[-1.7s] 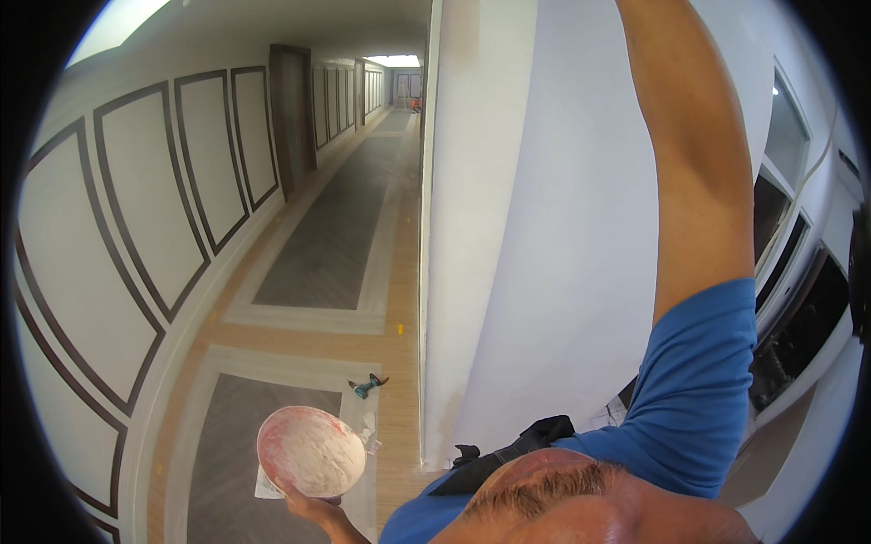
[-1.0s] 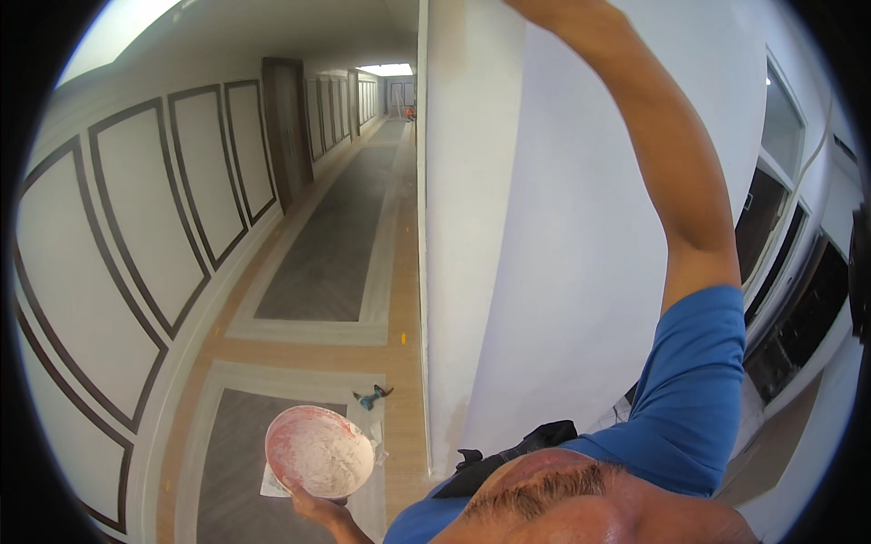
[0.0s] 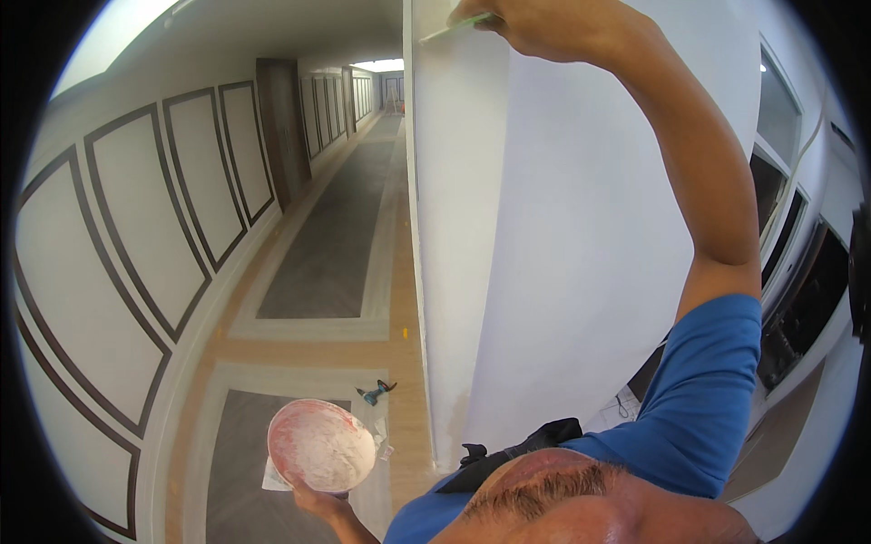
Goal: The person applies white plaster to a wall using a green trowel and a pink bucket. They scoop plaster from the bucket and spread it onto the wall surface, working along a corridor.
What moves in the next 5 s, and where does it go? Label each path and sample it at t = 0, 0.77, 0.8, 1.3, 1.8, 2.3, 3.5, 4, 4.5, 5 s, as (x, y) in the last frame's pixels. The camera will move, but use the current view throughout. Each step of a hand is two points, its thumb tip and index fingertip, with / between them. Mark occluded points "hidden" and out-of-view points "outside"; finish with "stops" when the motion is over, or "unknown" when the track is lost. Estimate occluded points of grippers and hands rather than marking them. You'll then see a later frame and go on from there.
green plastic trowel: (456, 27) hidden hidden hidden hidden outside hidden hidden hidden hidden
right hand: (503, 17)/(490, 28) outside outside outside outside outside outside outside outside outside

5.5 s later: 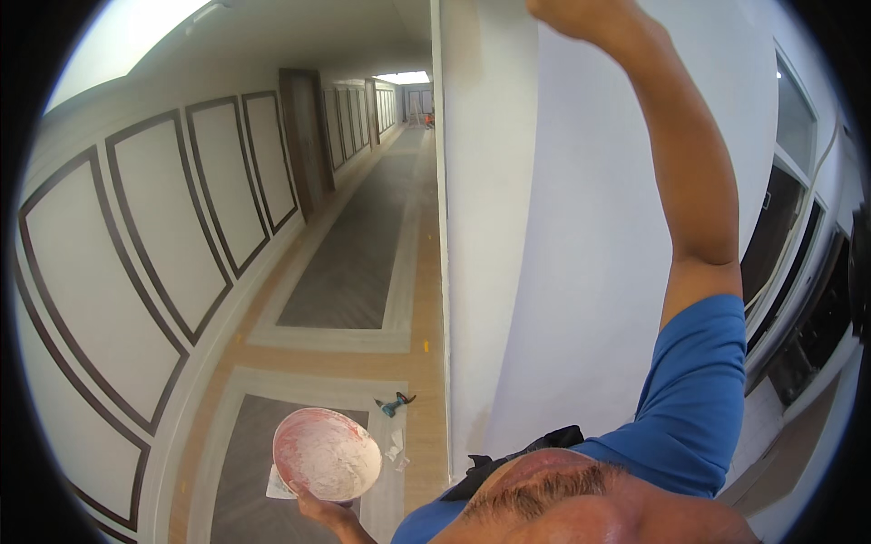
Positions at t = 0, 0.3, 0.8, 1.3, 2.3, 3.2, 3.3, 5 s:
right hand: outside outside outside (507, 133)/(508, 140) (516, 1)/(462, 8) outside outside outside

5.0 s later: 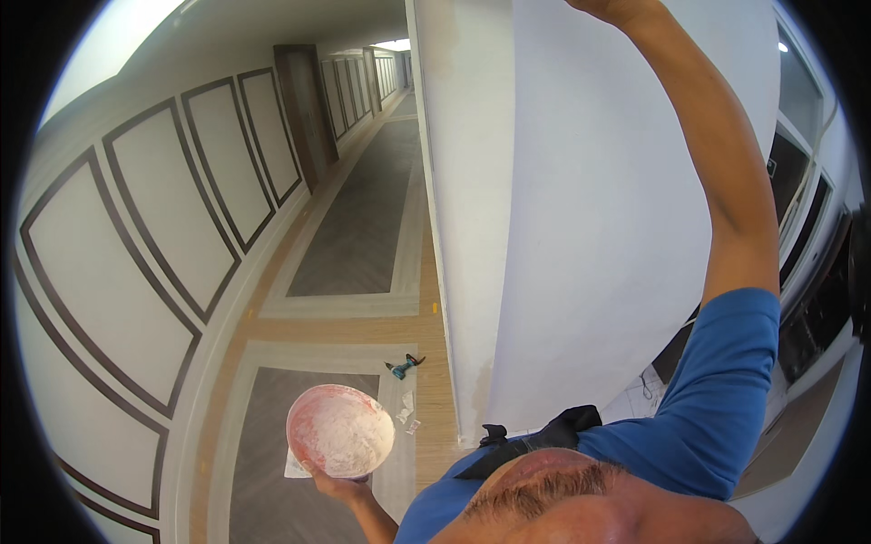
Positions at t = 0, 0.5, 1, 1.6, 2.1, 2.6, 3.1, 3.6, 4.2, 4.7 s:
green plastic trowel: hidden hidden hidden outside (514, 26) (507, 56) (498, 90) hidden hidden outside
right hand: outside outside outside outside outside outside (463, 128)/(463, 117) outside outside outside

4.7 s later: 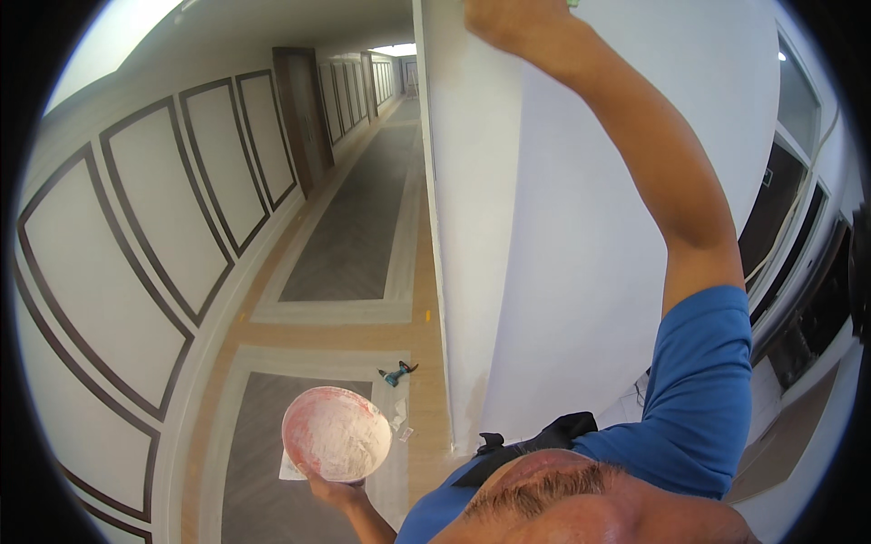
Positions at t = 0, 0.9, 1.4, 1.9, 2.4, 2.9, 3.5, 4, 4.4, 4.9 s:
green plastic trowel: (572, 3) (476, 264) (462, 334) (430, 381) (413, 406) (410, 420) (398, 417) (402, 379) (395, 409) (383, 449)
metal putty knife: (290, 468) (283, 471) (271, 467) (272, 462) (277, 456) (282, 456) (281, 458) (283, 457) (281, 453) (279, 449)
left hand: (301, 469)/(302, 451) (295, 470)/(298, 441) (277, 469)/(283, 435) (280, 465)/(290, 436) (311, 459)/(307, 445) (322, 451)/(316, 443) (310, 451)/(312, 441) (299, 447)/(314, 439) (307, 445)/(317, 441) (320, 451)/(318, 441)
right hand: outside (523, 294)/(482, 254) (489, 338)/(475, 323) (450, 392)/(438, 377) (445, 402)/(421, 399) (435, 425)/(413, 425) (425, 407)/(400, 409) (424, 409)/(402, 411) (429, 392)/(404, 404) (414, 425)/(393, 432)

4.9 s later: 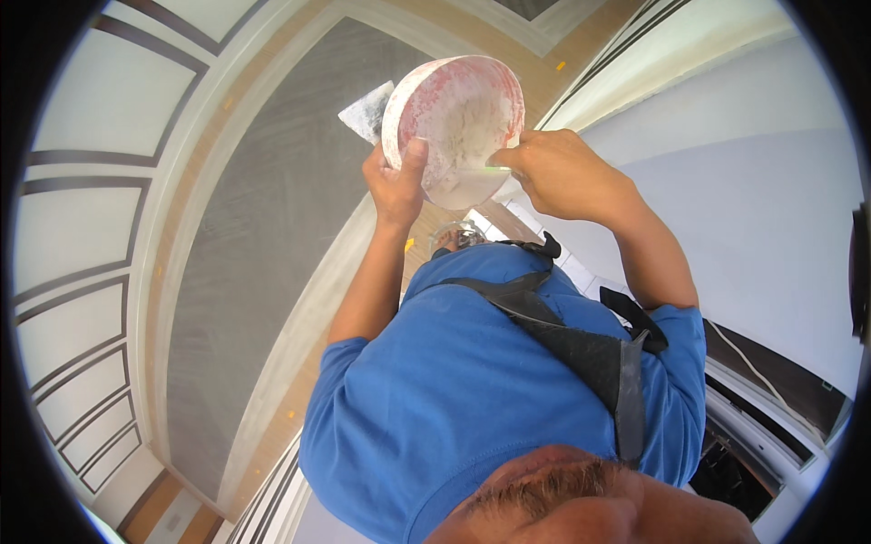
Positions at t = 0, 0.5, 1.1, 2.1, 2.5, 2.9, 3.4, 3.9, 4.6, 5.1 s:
pink plaster bucket: (453, 131) (457, 126) (454, 117) (435, 115) stops
green plastic trowel: (483, 173) (478, 180) (487, 168) hidden hidden hidden hidden hidden (761, 108) (812, 88)
left hand: (421, 140)/(415, 121) (430, 148)/(422, 121) (421, 144)/(402, 117) (382, 121)/(388, 106) (379, 125)/(387, 111) (378, 123)/(386, 109) stops
right hand: (534, 175)/(506, 164) (511, 188)/(483, 178) (514, 177)/(491, 165) (816, 149)/(799, 102) (808, 98)/(779, 56) unknown

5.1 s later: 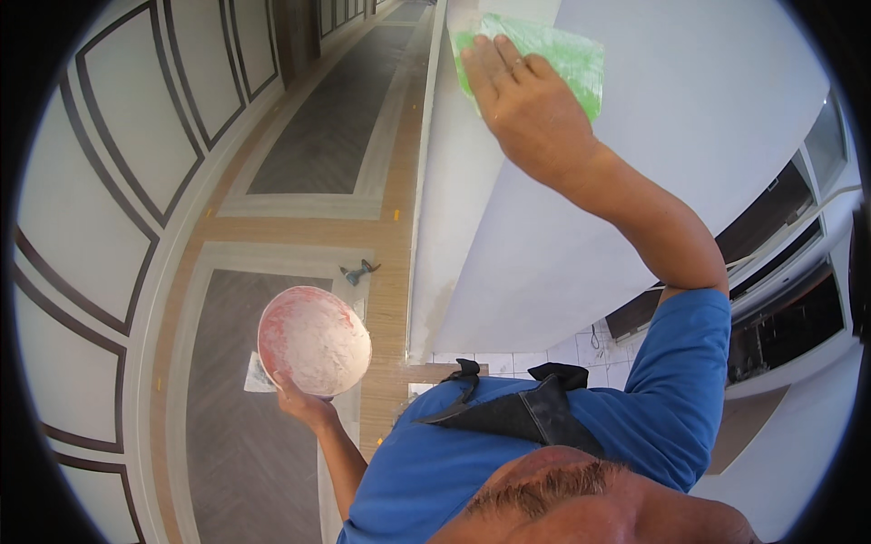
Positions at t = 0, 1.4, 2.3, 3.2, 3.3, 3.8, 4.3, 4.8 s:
green plastic trowel: (531, 68) (515, 128) (549, 35) (541, 67) (540, 71) (536, 86) (529, 105) (522, 123)
right hand: (499, 96)/(481, 56) (484, 159)/(463, 122) (500, 51)/(481, 10) outside outside (494, 115)/(480, 72) outside (536, 4)/outside

